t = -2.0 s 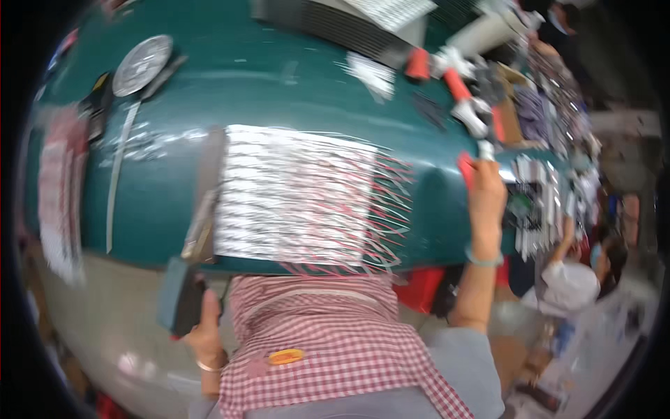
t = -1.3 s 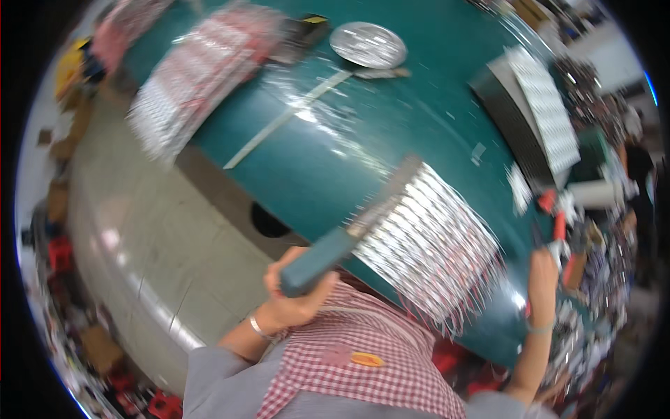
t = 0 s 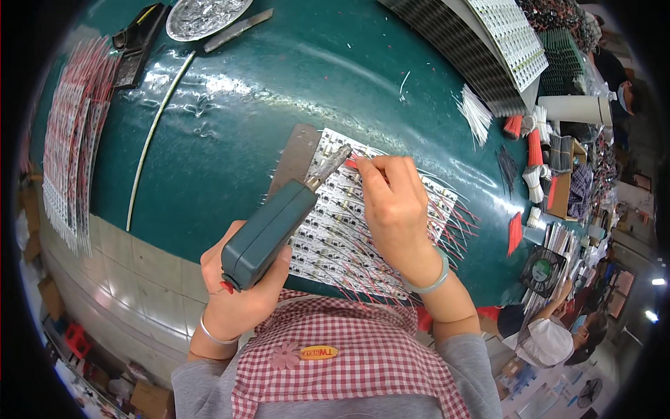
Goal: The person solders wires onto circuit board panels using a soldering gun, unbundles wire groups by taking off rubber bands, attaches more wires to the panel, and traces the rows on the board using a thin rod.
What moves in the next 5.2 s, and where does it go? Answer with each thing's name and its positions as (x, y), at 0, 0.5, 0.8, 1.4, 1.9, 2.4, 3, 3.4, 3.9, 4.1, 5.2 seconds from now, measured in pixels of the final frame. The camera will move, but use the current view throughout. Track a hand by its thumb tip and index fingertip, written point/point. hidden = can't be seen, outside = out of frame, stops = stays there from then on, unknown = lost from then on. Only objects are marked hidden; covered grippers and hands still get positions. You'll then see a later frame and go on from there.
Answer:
dark green soldering gun: (274, 225) (276, 224) (257, 234) (264, 245) (270, 242) (250, 248) (269, 240) (262, 242) (255, 254) (261, 254) (256, 268)
handful of red wires: (353, 163) (351, 164) (351, 164) (347, 176) (347, 176) (347, 175) (347, 176) (346, 176) (344, 188) (343, 188) (338, 196)
left hand: (284, 249)/(277, 236) (284, 246)/(278, 235) (275, 253)/(266, 231) (274, 263)/(267, 244) (278, 259)/(272, 245) (269, 268)/(258, 245) (277, 260)/(270, 244) (276, 261)/(268, 245) (269, 272)/(261, 253) (271, 272)/(263, 255) (266, 285)/(257, 265)
right hand: (369, 182)/(365, 159) (367, 182)/(363, 160) (366, 183)/(364, 162) (363, 194)/(360, 173) (363, 193)/(359, 174) (363, 192)/(360, 174) (361, 192)/(359, 174) (360, 192)/(360, 175) (360, 207)/(359, 185) (359, 207)/(356, 185) (353, 217)/(348, 196)

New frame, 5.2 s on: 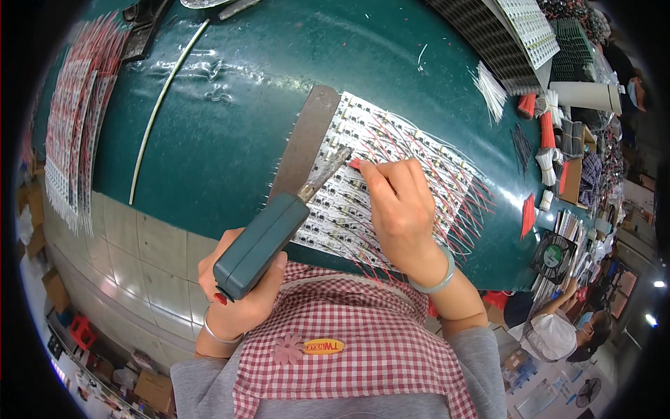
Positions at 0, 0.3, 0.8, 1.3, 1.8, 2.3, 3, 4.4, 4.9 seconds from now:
dark green soldering gun: (267, 239) (273, 236) (255, 243) (265, 251) (262, 253) (257, 263) (252, 270) (247, 278) (257, 283)
handful of red wires: (356, 163) (356, 164) (355, 163) (350, 177) (348, 177) (345, 191) (343, 189) (337, 204) (335, 212)
left hand: (278, 257)/(269, 236) (280, 254)/(271, 238) (273, 261)/(262, 238) (275, 267)/(266, 251) (274, 269)/(266, 253) (271, 280)/(261, 262) (268, 284)/(258, 264) (264, 295)/(254, 277) (266, 298)/(257, 284)
right hand: (371, 186)/(367, 163) (372, 185)/(367, 163) (374, 185)/(366, 159) (365, 198)/(361, 176) (368, 199)/(361, 174) (362, 211)/(358, 190) (363, 207)/(358, 189) (352, 220)/(350, 205) (345, 225)/(346, 219)

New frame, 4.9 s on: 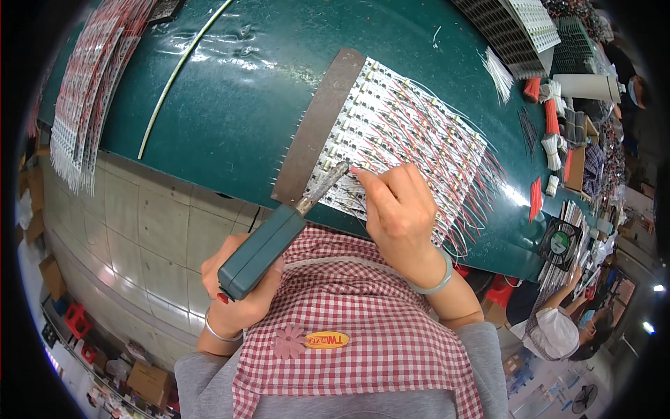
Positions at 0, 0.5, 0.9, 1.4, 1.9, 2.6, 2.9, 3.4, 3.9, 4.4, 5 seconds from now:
dark green soldering gun: (268, 244) (263, 250) (255, 255) (265, 254) (259, 259) (260, 266) (262, 265) (252, 272) (253, 275) (259, 274) (258, 274)
handful of red wires: (355, 171) (355, 170) (351, 182) (349, 183) (349, 181) (345, 194) (344, 194) (350, 200) (341, 207) stops
left hand: (277, 261)/(268, 245) (276, 266)/(268, 251) (270, 272)/(262, 254) (274, 271)/(265, 257) (271, 276)/(263, 259) (269, 281)/(261, 268) (271, 281)/(261, 267) (265, 288)/(256, 270) (265, 293)/(257, 276) stops
right hand: (364, 185)/(366, 178) (367, 185)/(366, 178) (366, 193)/(363, 185) (362, 196)/(355, 187) (363, 196)/(357, 186) (358, 209)/(354, 199) (357, 208)/(353, 198) (360, 211)/(355, 202) (351, 219)/(348, 212) stops

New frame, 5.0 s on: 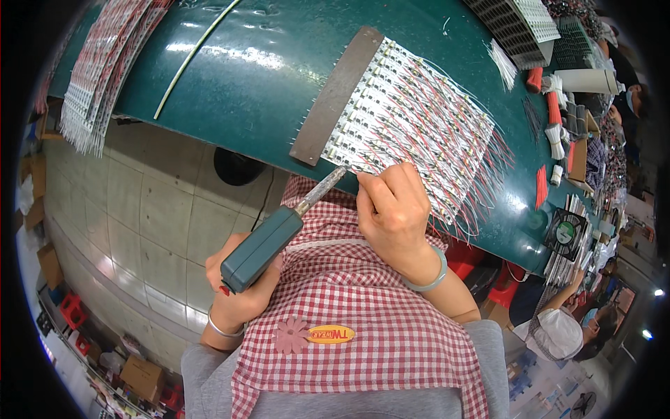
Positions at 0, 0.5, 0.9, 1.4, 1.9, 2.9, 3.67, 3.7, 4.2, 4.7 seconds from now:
dark green soldering gun: (268, 241) (258, 245) (263, 237) (273, 232) (275, 231) outside (267, 126) (259, 125) (190, 164) (178, 244)
circuit panel with red and white wires: (409, 125) (409, 125) (409, 125) (409, 125) (409, 125) (409, 125) (426, 144) (426, 142) (430, 139) hidden
left hand: (276, 260)/(271, 244) (272, 264)/(264, 246) (277, 257)/(271, 240) (282, 249)/(276, 231) (282, 248)/(276, 232) outside (268, 147)/(248, 133) (260, 146)/(239, 131) (202, 159)/(172, 162) (191, 232)/(174, 240)
right hand: (367, 187)/(365, 178) (366, 187)/(366, 179) (375, 180)/(375, 172) (374, 178)/(366, 161) (373, 181)/(366, 159) (392, 164)/(405, 105) (396, 220)/(386, 195) (396, 220)/(387, 196) (440, 205)/(426, 201) unknown

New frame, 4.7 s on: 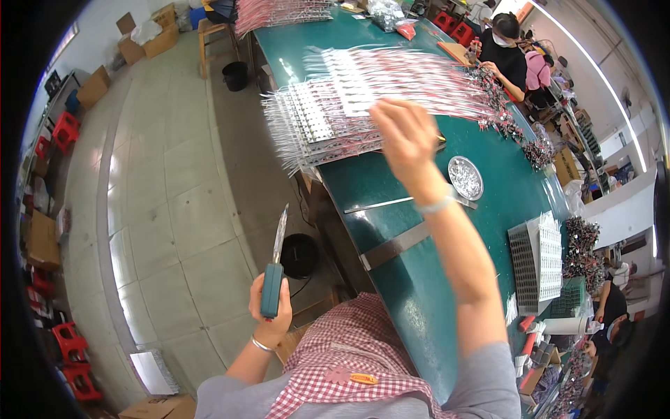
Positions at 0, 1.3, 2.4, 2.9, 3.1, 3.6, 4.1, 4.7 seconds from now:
dark green soldering gun: (273, 281) (395, 201) (452, 245) stops
circuit panel with red and white wires: (403, 84) (355, 114) stops
thin pale rod: (393, 202) (470, 303) (469, 309) (456, 210) (468, 210) stops
circuit panel with white wires: (550, 257) (550, 257) (550, 257) (551, 260) (559, 265) (484, 313) (430, 303) (443, 312)
left hand: (284, 282)/(269, 274) (377, 200)/(365, 210) (437, 330)/(434, 322) (434, 189)/(440, 187) (447, 211)/(450, 203) (456, 312)/(455, 288) (406, 308)/(407, 297) (407, 327)/(394, 338)
right hand: (381, 129)/(377, 112) (447, 313)/(453, 302) (525, 295)/(539, 288) (536, 295)/(545, 289) (550, 299)/(558, 294) (463, 366)/(479, 357) (489, 355)/(492, 354) (509, 342)/(517, 338)

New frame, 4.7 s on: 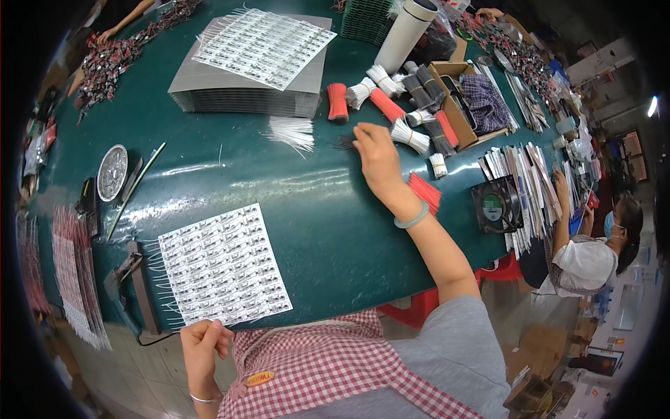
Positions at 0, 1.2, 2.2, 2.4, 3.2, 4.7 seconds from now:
bundle of red wires: (337, 102) (347, 195) (369, 234) (375, 237) (418, 195) (407, 210)
bundle of black wires: (418, 92) (418, 92) (418, 92) (418, 92) (418, 92) (359, 191)
tan rubber band: (337, 100) (349, 198) hidden hidden (268, 229) hidden
left hand: (218, 322)/(229, 336) (320, 208)/(320, 201) (349, 247)/(347, 247) (330, 212)/(328, 213) (258, 221)/(259, 225) (300, 227)/(309, 226)
right hand: (356, 143)/(356, 129) (369, 196)/(338, 181) (346, 236)/(341, 229) (357, 249)/(352, 237) (404, 212)/(427, 186) (373, 180)/(360, 163)

